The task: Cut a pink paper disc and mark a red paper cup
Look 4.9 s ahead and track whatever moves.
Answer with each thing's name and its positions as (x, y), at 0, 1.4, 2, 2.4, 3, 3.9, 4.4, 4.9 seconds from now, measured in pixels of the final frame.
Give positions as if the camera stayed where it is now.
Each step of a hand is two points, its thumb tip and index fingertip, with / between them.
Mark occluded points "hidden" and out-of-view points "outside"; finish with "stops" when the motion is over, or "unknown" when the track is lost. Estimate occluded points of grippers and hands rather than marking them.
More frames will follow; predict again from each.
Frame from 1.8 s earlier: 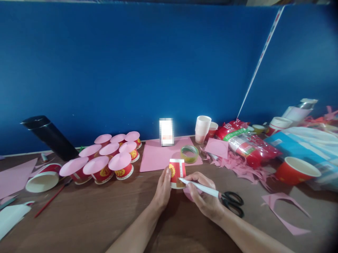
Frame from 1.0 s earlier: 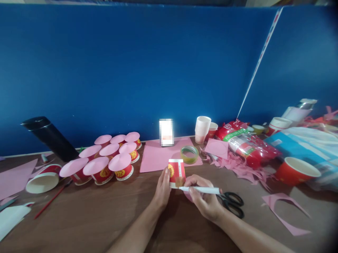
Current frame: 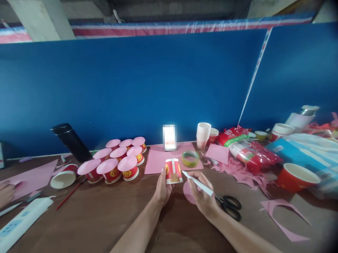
white marker pen: (199, 184) (196, 190) (193, 190) (192, 190) (192, 189) (193, 185) stops
left hand: (165, 168)/(173, 167) (164, 167)/(172, 165) (165, 167)/(172, 167) (166, 167)/(174, 167) (167, 168)/(174, 168) (163, 167)/(172, 165) (162, 167)/(175, 167) (173, 176)/(171, 166)
right hand: (190, 179)/(189, 177) (189, 185)/(184, 181) (187, 185)/(184, 181) (185, 186)/(181, 181) (185, 186)/(181, 181) (187, 183)/(185, 176) (187, 182)/(182, 172) (188, 182)/(182, 171)

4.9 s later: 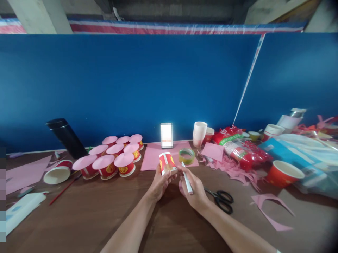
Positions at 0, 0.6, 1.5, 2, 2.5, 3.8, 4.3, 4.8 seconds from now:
red paper cup with gold emblem: (167, 164) (167, 164) (168, 169) (165, 169) (160, 166) (165, 168) stops
white marker pen: (187, 180) (186, 179) (185, 164) (179, 166) (172, 167) (176, 172) stops
pink paper disc: (182, 186) (182, 186) (182, 186) (182, 186) (184, 186) (174, 185) stops
left hand: (170, 171)/(168, 162) (158, 163)/(171, 163) (157, 164)/(174, 164) (154, 163)/(171, 161) (149, 161)/(167, 157) (155, 162)/(171, 162) stops
right hand: (184, 177)/(178, 167) (183, 178)/(176, 166) (184, 165)/(183, 160) (176, 167)/(177, 157) (184, 196)/(184, 184) (227, 162)/(225, 163) (211, 160)/(209, 159) (210, 161)/(211, 163)

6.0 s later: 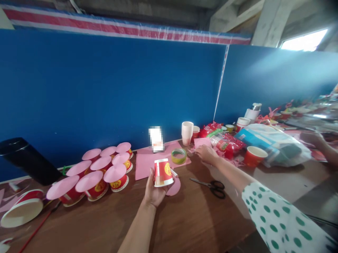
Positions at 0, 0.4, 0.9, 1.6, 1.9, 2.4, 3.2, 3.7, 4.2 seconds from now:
black scissors: (213, 187) (213, 187) (213, 187) (213, 187) (213, 187) (212, 184) (219, 173) stops
right hand: (198, 152)/(196, 151) (196, 151)/(194, 149) (195, 148)/(196, 148) (192, 157)/(195, 157) (196, 158)/(197, 155) (213, 182)/(212, 183) (191, 174)/(189, 171) (173, 169)/(173, 172) (174, 171)/(173, 167)

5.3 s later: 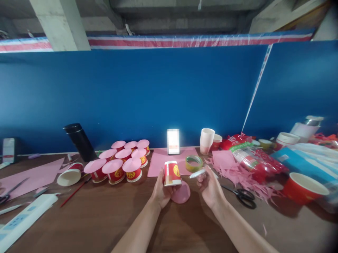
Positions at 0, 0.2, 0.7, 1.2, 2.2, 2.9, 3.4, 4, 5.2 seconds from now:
right hand: (205, 166)/(205, 172) (203, 167)/(199, 169) (198, 170)/(198, 173) (197, 170)/(196, 173) (197, 168)/(195, 169) (190, 175)/(189, 174) stops

